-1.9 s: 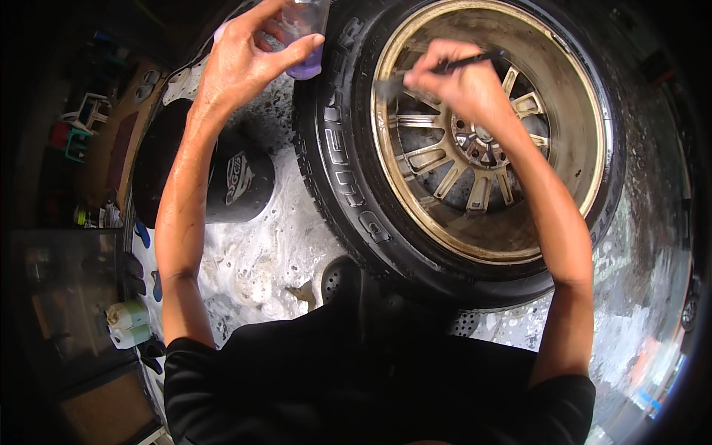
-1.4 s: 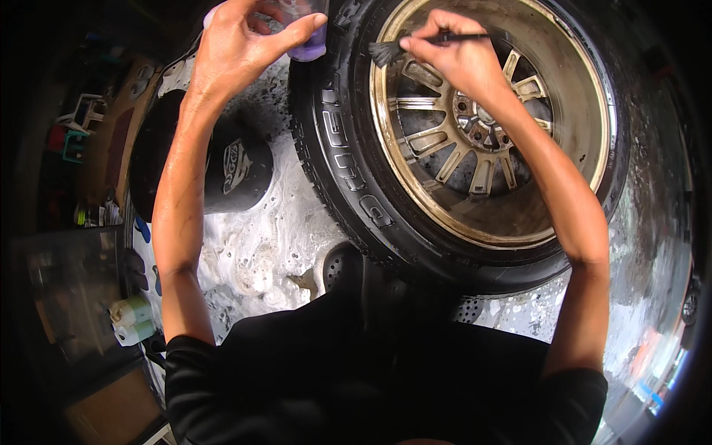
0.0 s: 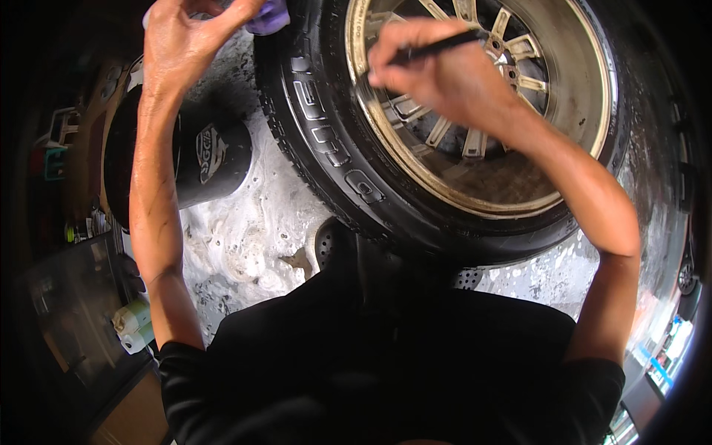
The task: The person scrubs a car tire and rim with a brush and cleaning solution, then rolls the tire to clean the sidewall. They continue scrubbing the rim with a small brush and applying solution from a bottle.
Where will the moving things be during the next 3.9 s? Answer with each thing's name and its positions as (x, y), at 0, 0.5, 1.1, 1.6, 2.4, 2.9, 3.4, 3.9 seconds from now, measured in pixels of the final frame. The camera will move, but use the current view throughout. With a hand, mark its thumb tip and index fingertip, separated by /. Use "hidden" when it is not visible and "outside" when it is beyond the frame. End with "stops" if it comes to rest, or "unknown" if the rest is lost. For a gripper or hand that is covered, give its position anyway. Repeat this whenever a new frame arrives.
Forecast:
small black detailing brush: (421, 52) (443, 125) (482, 116) (538, 144) (459, 125) (452, 116) (435, 111) (417, 118)
clear bottle of purple solution: (263, 11) (280, 4) outside outside outside (242, 11) (247, 7) (248, 9)
left hand: outside outside outside outside outside outside outside (270, 4)/outside
right hand: (392, 91)/(401, 94) (437, 161)/(439, 157) (456, 136)/(457, 136) (525, 176)/(531, 166) (465, 154)/(464, 146) (453, 121)/(448, 115) (437, 110)/(428, 115) (426, 120)/(423, 118)

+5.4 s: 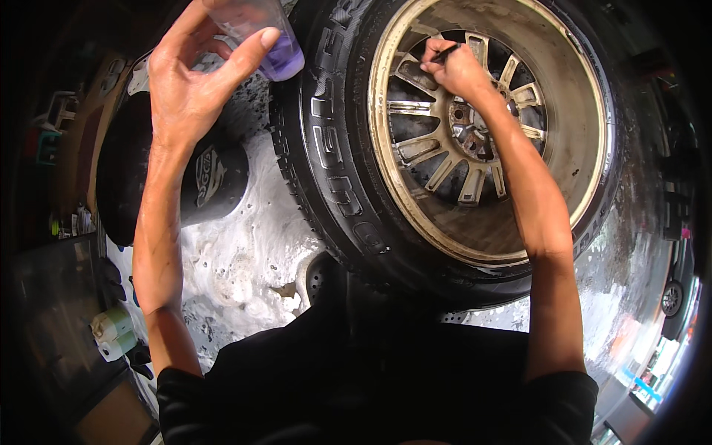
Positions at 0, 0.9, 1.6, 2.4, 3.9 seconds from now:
small black detailing brush: (441, 57) (483, 42) (503, 39) (499, 45) (530, 59)
clear bottle of purple solution: (258, 31) (266, 25) (261, 22) (260, 20) (265, 19)
right hand: (425, 70)/(426, 67) (466, 54)/(472, 52) (487, 44)/(491, 44) (480, 49)/(487, 49) (516, 58)/(522, 57)

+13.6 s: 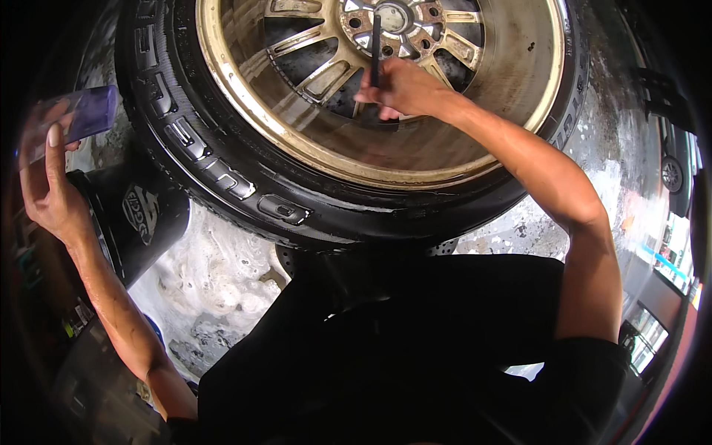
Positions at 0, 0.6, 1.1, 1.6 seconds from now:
small black detailing brush: (375, 61) (357, 57) (354, 85) (307, 36)
right hand: (355, 97)/(364, 92) (350, 100)/(352, 97) (354, 101)/(360, 100) (297, 78)/(302, 77)

